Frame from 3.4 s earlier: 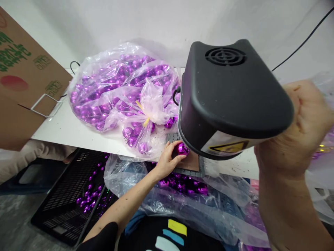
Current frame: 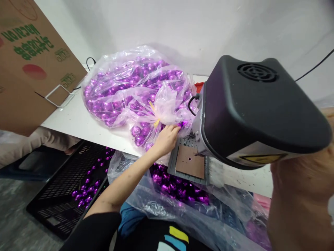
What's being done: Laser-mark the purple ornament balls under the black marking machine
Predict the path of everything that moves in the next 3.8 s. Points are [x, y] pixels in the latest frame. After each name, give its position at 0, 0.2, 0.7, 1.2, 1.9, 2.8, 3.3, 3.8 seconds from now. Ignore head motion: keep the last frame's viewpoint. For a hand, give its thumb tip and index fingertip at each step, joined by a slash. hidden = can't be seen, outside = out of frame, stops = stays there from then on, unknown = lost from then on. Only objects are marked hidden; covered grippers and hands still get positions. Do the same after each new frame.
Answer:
shiny purple ornament ball: [178, 126] [180, 132] [184, 152] [188, 155] [194, 158] stops
red machine lever handle: hidden hidden hidden hidden hidden [268, 196] [255, 193] [305, 174]
left hand: [177, 136]/[180, 131] [177, 128]/[180, 123] [186, 153]/[187, 147] [193, 161]/[192, 151] [200, 166]/[196, 152] stops

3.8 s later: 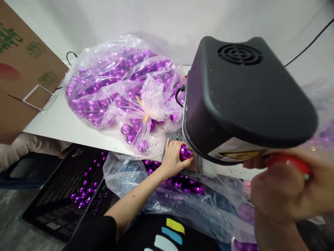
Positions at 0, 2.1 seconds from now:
left hand: [192, 158]/[189, 148] [157, 135]/[157, 127]
right hand: [287, 149]/[269, 138] [291, 97]/[266, 107]

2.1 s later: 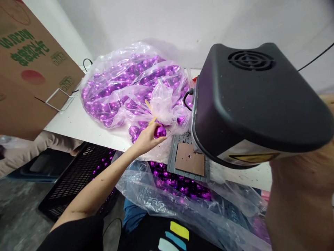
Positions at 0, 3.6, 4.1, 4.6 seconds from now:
shiny purple ornament ball: [161, 132] [192, 156] [167, 177] hidden
shiny purple ornament ball: hidden [159, 126] [159, 126] [164, 135]
left hand: [163, 137]/[163, 129] [199, 164]/[196, 149] [168, 182]/[176, 166] [159, 128]/[162, 121]

